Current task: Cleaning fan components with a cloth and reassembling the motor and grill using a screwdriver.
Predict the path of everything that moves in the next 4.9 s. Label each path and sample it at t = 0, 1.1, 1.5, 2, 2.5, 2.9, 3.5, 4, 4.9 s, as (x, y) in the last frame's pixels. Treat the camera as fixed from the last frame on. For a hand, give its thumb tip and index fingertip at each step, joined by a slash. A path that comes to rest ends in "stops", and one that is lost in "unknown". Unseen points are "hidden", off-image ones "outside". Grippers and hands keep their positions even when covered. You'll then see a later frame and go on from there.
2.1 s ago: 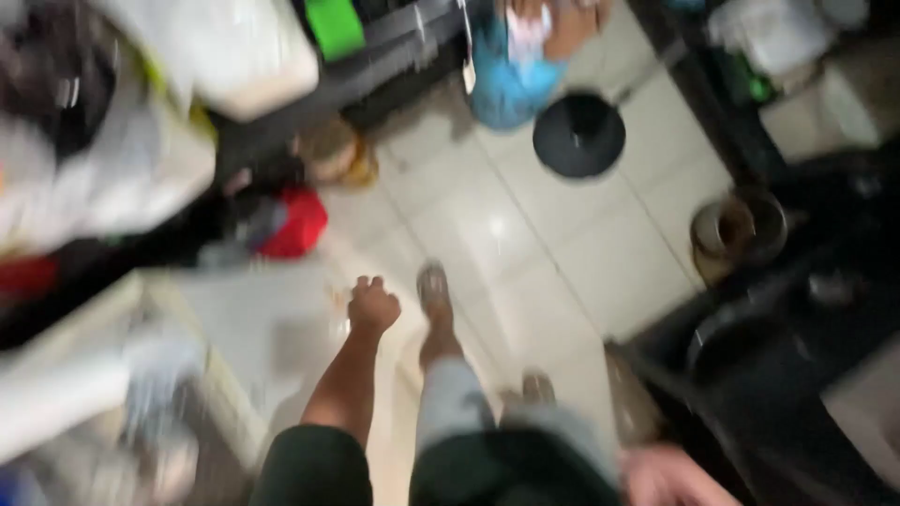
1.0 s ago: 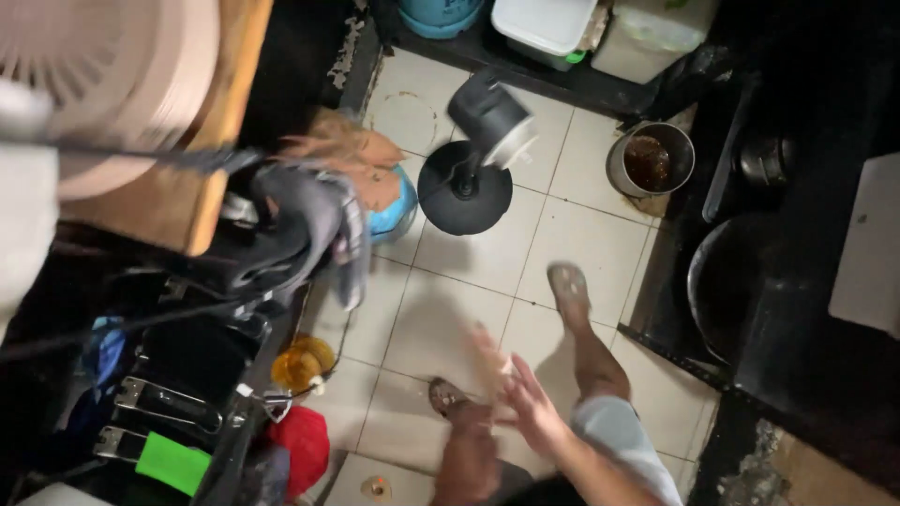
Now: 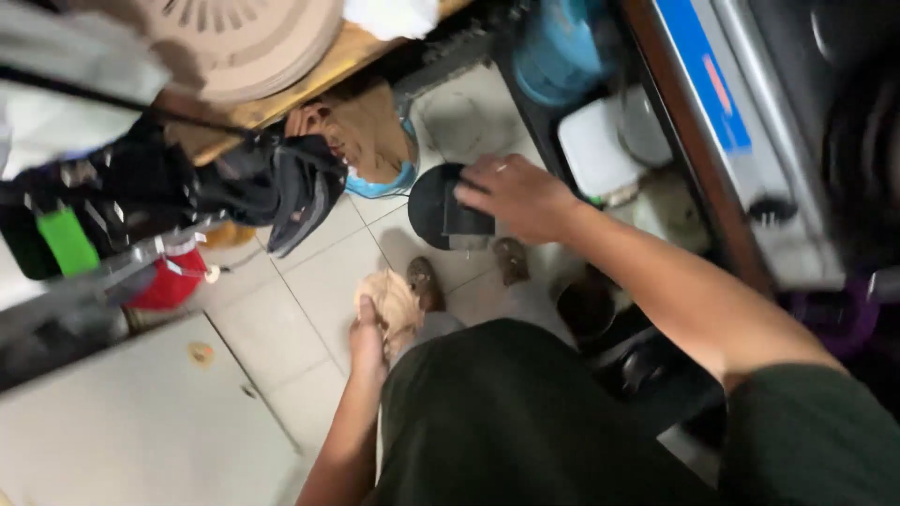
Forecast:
round peach cleaning cloth: (390, 304) (395, 325) (371, 246) (418, 224) (399, 303) (414, 223) (402, 246) (383, 243) (313, 282)
black stand fan with bare motor: (467, 214) (451, 221) (445, 218) (454, 240) (446, 232) (390, 241) (379, 234) (435, 242) (449, 242)
left hand: (364, 298)/(377, 311) (390, 328)/(396, 339) (401, 267)/(381, 251) (441, 214)/(430, 228) (423, 324)/(415, 302) (461, 244)/(446, 210) (440, 293)/(447, 257) (402, 233)/(413, 236) (409, 264)/(410, 255)
right hand: (510, 209)/(462, 189) (474, 233)/(444, 195) (466, 241)/(449, 196) (471, 261)/(453, 221) (465, 256)/(452, 208) (464, 245)/(465, 211) (457, 250)/(449, 206) (456, 267)/(443, 219) (457, 270)/(443, 222)

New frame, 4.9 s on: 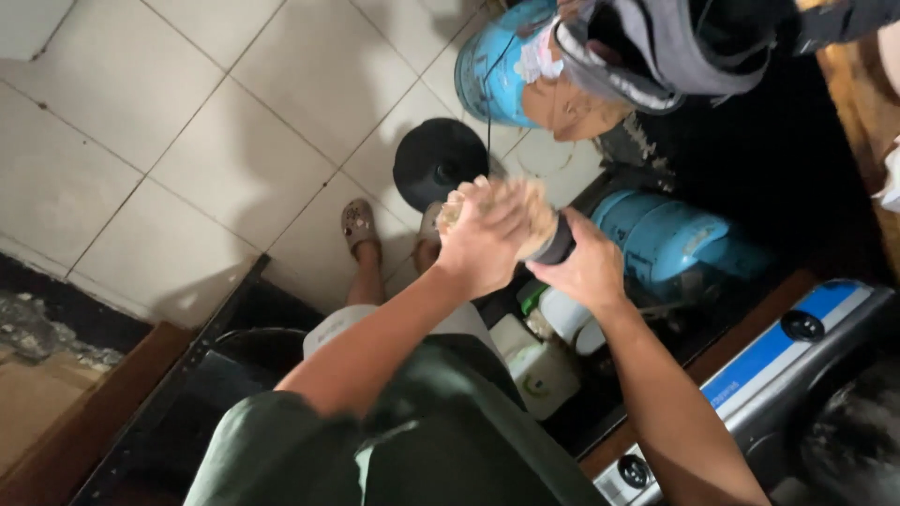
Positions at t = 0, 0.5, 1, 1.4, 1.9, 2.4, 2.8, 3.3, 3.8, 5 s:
round peach cleaning cloth: (509, 215) (519, 197) (509, 226) (512, 170) (551, 207) (474, 220) (500, 219) (502, 212) (511, 262) (649, 261)
black stand fan with bare motor: (551, 239) (546, 229) (558, 241) (544, 240) (550, 250) (551, 235) (547, 236) (540, 236) (560, 256) (596, 201)
left hand: (518, 235)/(526, 226) (520, 207)/(530, 186) (549, 237)/(559, 216) (507, 173)/(526, 190) (545, 217)/(549, 215) (470, 207)/(478, 211) (509, 240)/(501, 228) (501, 220)/(509, 238) (467, 238)/(489, 263) (599, 282)/(601, 227)
right hand: (526, 264)/(557, 213) (528, 267)/(565, 213) (531, 267)/(568, 219) (533, 278)/(570, 229) (532, 274)/(568, 233) (535, 267)/(570, 223) (526, 266)/(566, 226) (518, 262)/(561, 220) (582, 259)/(596, 225) (617, 292)/(652, 244)

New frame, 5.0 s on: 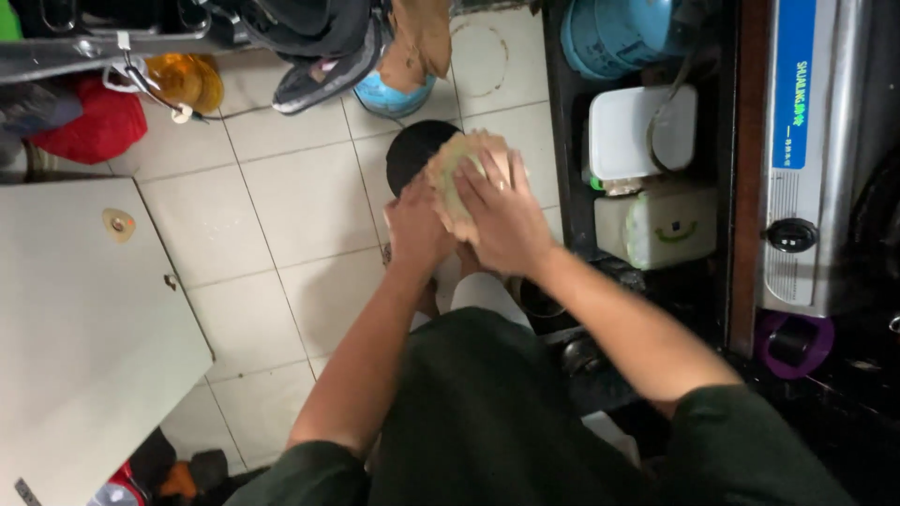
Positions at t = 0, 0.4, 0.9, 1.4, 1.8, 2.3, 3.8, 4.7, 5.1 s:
round peach cleaning cloth: (468, 180) (419, 160) (491, 211) (478, 153) (453, 170) (430, 172) (541, 174) (476, 179) (552, 187)
black stand fan with bare motor: (420, 157) (445, 197) (461, 177) (422, 175) (464, 133) (456, 136) (457, 144) stops
left hand: (465, 217)/(440, 173) (465, 210)/(431, 169) (448, 203)/(433, 152) (438, 197)/(417, 150) (418, 194)/(410, 139) (407, 208)/(404, 169) (441, 183)/(419, 135) stops
right hand: (462, 220)/(460, 166) (427, 171)/(410, 170) (495, 249)/(486, 242) (476, 202)/(476, 158) (437, 210)/(456, 160) (436, 216)/(420, 173) (530, 192)/(531, 203) (465, 204)/(457, 162) (548, 198)/(546, 181)

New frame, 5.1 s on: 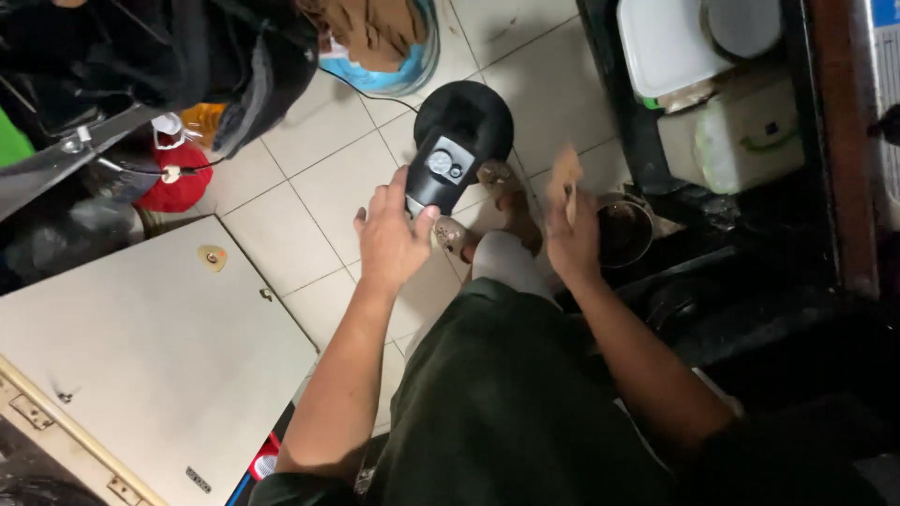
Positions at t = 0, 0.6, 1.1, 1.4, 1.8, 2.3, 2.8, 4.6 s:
round peach cleaning cloth: (565, 183) (468, 131) (462, 149) (462, 132) (492, 189) (468, 276) (436, 206) (519, 114)
black stand fan with bare motor: (442, 171) (460, 188) (446, 202) (450, 186) (452, 174) (504, 150) (504, 150) outside
left hand: (437, 208)/(407, 167) (446, 229)/(417, 181) (438, 243)/(410, 192) (436, 236)/(408, 191) (441, 218)/(409, 172) (405, 231)/(452, 194) (414, 203)/(437, 218) (512, 129)/(529, 87)
right hand: (563, 196)/(560, 177) (472, 155)/(465, 147) (467, 173)/(445, 168) (467, 143)/(465, 149) (474, 197)/(486, 203) (508, 253)/(492, 256) (532, 219)/(569, 203) outside

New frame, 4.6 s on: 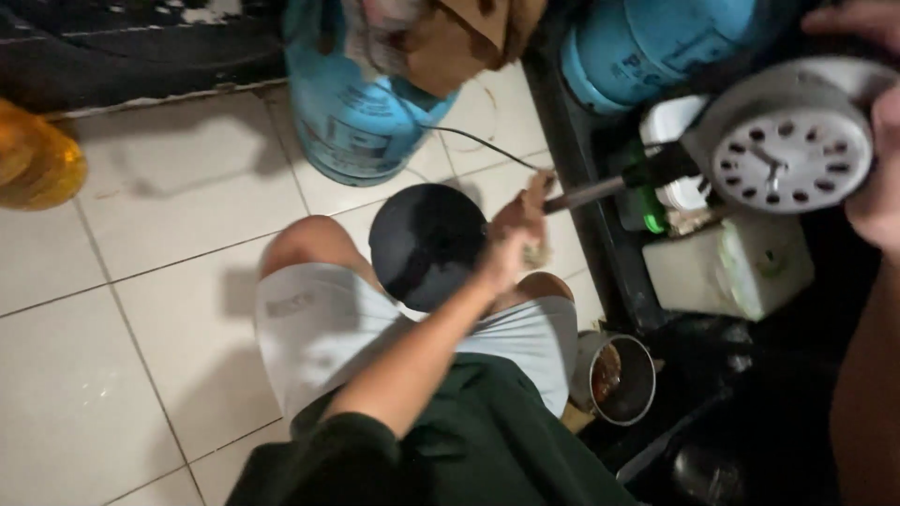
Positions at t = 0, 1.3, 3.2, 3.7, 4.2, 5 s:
round peach cleaning cloth: (534, 218) (467, 254) (432, 254) (448, 246) (444, 226) (470, 239)
black stand fan with bare motor: (780, 141) (847, 235) (468, 195) (453, 195) (470, 172) (449, 196)
left hand: (531, 235)/(539, 190) (464, 263)/(471, 261) (510, 233)/(506, 99) (499, 214)/(489, 100) (488, 199)/(513, 118) (479, 223)/(499, 124)
right hand: (893, 93)/(825, 25) outside (428, 247)/(439, 201) (440, 238)/(457, 198) (412, 242)/(477, 196) (439, 268)/(496, 235)

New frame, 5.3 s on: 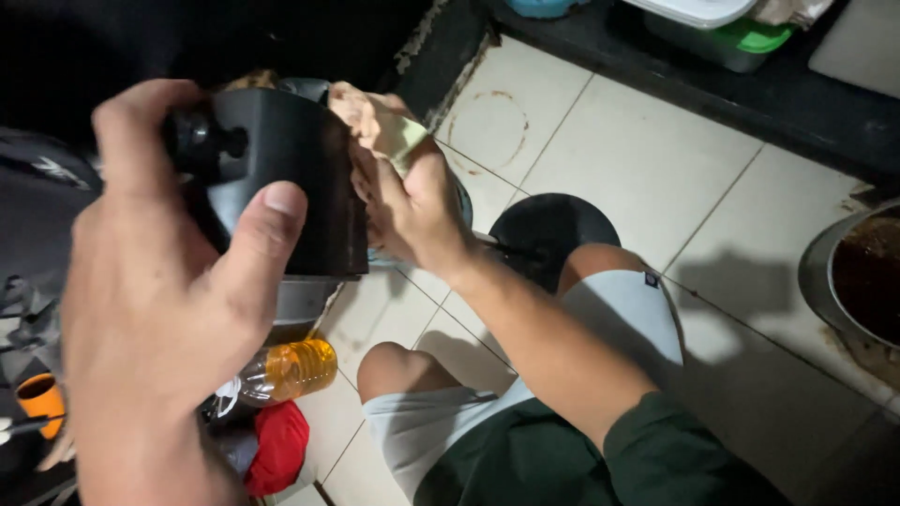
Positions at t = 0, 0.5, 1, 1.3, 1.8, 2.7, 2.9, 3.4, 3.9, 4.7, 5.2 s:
round peach cleaning cloth: (374, 129) (288, 163) outside (471, 237) hidden (84, 123) hidden hidden hidden (272, 208) outside
black stand fan with bare motor: (281, 183) (219, 182) (267, 217) (161, 109) hidden outside hidden hidden outside hidden hidden
left hand: (278, 211)/(180, 95) (229, 209)/(157, 51) (201, 143)/outside (98, 129)/outside unknown
right hand: (380, 158)/(362, 109) (288, 237)/(218, 104) outside/(176, 61) (557, 273)/(475, 257) unknown

